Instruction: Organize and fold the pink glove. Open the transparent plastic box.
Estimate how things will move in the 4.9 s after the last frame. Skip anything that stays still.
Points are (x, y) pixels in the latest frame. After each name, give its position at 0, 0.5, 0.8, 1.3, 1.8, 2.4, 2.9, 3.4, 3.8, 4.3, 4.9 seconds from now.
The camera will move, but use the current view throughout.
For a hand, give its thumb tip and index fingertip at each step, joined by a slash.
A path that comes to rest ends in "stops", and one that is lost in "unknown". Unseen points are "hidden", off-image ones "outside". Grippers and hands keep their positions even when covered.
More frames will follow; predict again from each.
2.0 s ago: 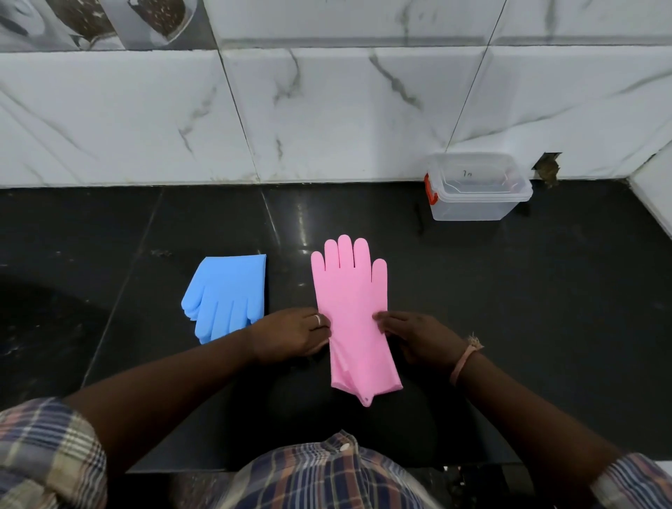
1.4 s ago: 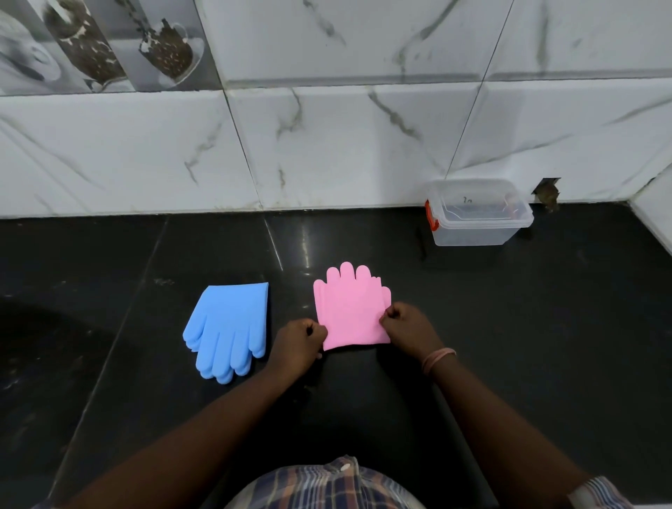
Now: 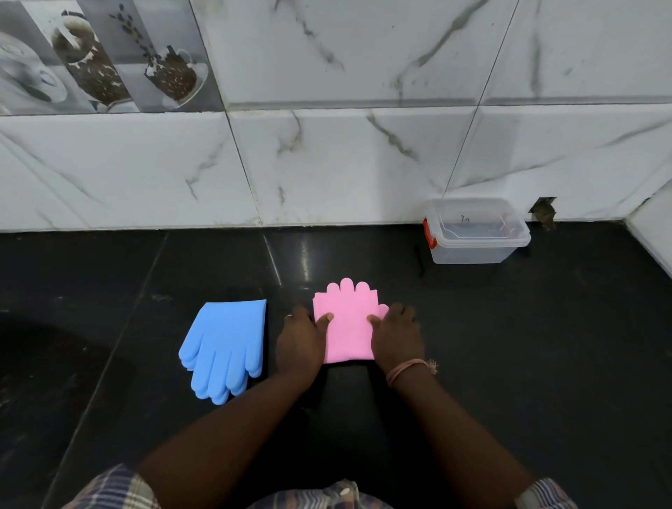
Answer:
pink rubber glove: (349, 323) (338, 319) (309, 287) (312, 341) (303, 329) (303, 329) (303, 329) (303, 329) (303, 329) (303, 329) (308, 341)
transparent plastic box with red latches: (474, 244) (474, 244) (474, 244) (474, 244) (486, 242) (399, 342) (394, 347) (387, 348) (391, 342) stops
transparent plastic lid: (477, 221) (477, 221) (477, 221) (477, 221) (483, 222) (399, 330) (397, 333) (393, 327) (460, 325) (443, 302) (446, 303)
left hand: (327, 311)/(311, 320) (325, 316)/(322, 308) (290, 305)/(294, 289) (276, 334)/(299, 327) (355, 327)/(370, 330) (356, 320)/(375, 319) (346, 338)/(358, 340) (348, 328)/(362, 335) (357, 351)/(359, 341) (357, 353)/(362, 344) (286, 344)/(293, 331)
right hand: (373, 316)/(391, 313) (359, 319)/(360, 308) (334, 290)/(339, 294) (365, 315)/(350, 314) (452, 250)/(455, 236) (440, 377)/(431, 371) (346, 346)/(417, 297) (351, 328)/(416, 298) (475, 299)/(441, 306) (478, 304)/(468, 302) (311, 293)/(303, 289)

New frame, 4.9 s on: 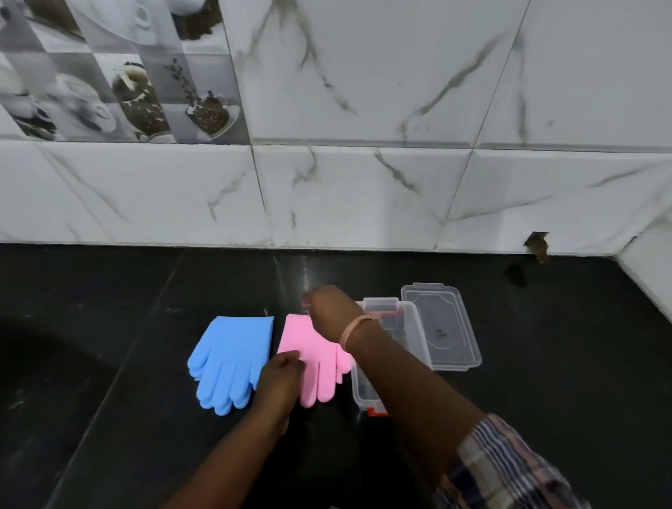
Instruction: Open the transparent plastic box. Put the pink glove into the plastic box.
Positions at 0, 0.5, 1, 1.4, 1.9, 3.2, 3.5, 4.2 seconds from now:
pink rubber glove: (313, 357) (303, 349) (370, 330) (387, 349) (395, 343) (395, 338) (395, 344) (396, 363)
left hand: (293, 358)/(299, 346) (274, 351)/(264, 346) (353, 317)/(359, 319) (372, 332)/(375, 346) (383, 348)/(350, 317) (377, 367)/(376, 316) unknown
right hand: (318, 310)/(310, 306) (308, 334)/(305, 322) (372, 287)/(370, 279) (405, 340)/(402, 325) (397, 335)/(411, 312) (384, 362)/(397, 321) unknown

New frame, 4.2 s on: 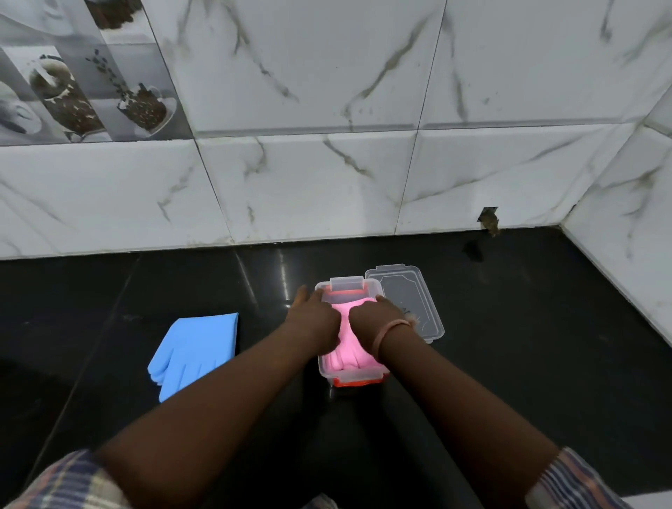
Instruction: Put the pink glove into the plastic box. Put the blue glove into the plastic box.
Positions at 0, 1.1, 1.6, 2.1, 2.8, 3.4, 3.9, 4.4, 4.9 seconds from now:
pink rubber glove: (348, 341) (287, 349) stops
blue rubber glove: (193, 352) (202, 360) (237, 307) (334, 323) (322, 321) (325, 321) (326, 319) (328, 318) (328, 327)
transparent plastic box with red latches: (352, 333) (352, 333) (352, 333) (352, 333) (352, 333) (352, 333) (352, 333) (352, 333) (327, 328)
left hand: (336, 337)/(330, 319) (178, 352)/(171, 358) (209, 297)/(204, 309) (320, 317)/(306, 303) (301, 315)/(288, 285) (322, 335)/(309, 298) (325, 352)/(314, 303) (324, 335)/(320, 298) (320, 283)/(316, 277)
right hand: (365, 327)/(364, 324) (207, 353)/(222, 351) (252, 295)/(249, 293) (351, 309)/(357, 299) (343, 316)/(346, 299) (337, 342)/(332, 301) (333, 344)/(333, 307) (350, 339)/(349, 326) (350, 317)/(360, 300)

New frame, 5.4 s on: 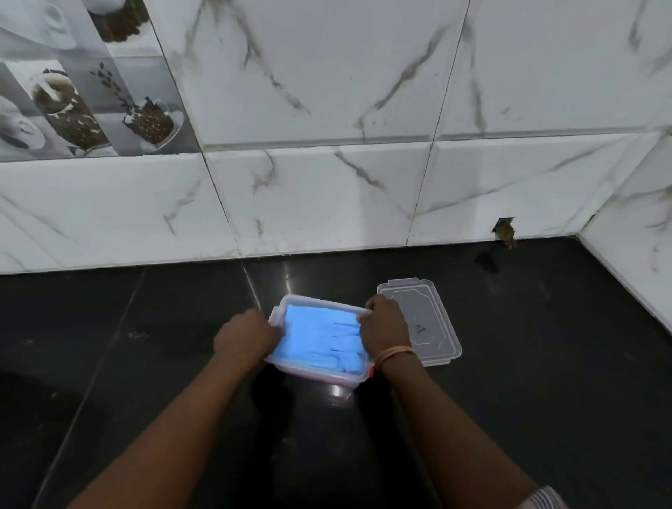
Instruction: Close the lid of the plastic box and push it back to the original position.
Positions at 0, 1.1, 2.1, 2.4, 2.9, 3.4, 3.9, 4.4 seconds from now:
blue rubber glove: (322, 339) (316, 365) (316, 365) (316, 365) (316, 365) (323, 320) (325, 256) (323, 253)
transparent plastic box with red latches: (321, 344) (315, 369) (316, 374) (317, 375) (319, 365) (324, 326) (326, 266) (324, 264)
transparent plastic lid: (422, 321) (336, 313) (317, 363) (318, 366) (320, 357) (324, 320) (325, 257) (324, 256)
left hand: (282, 325)/(261, 339) (232, 304)/(249, 311) (264, 343)/(268, 330) (264, 344)/(270, 332) (264, 325)/(269, 333) (271, 325)/(276, 327) (291, 261)/(286, 259) (288, 253)/(280, 250)
right hand: (364, 316)/(368, 309) (382, 278)/(377, 277) (360, 321)/(359, 314) (363, 323)/(360, 317) (361, 320)/(357, 312) (370, 303)/(377, 324) (363, 244)/(373, 255) (365, 239)/(372, 235)

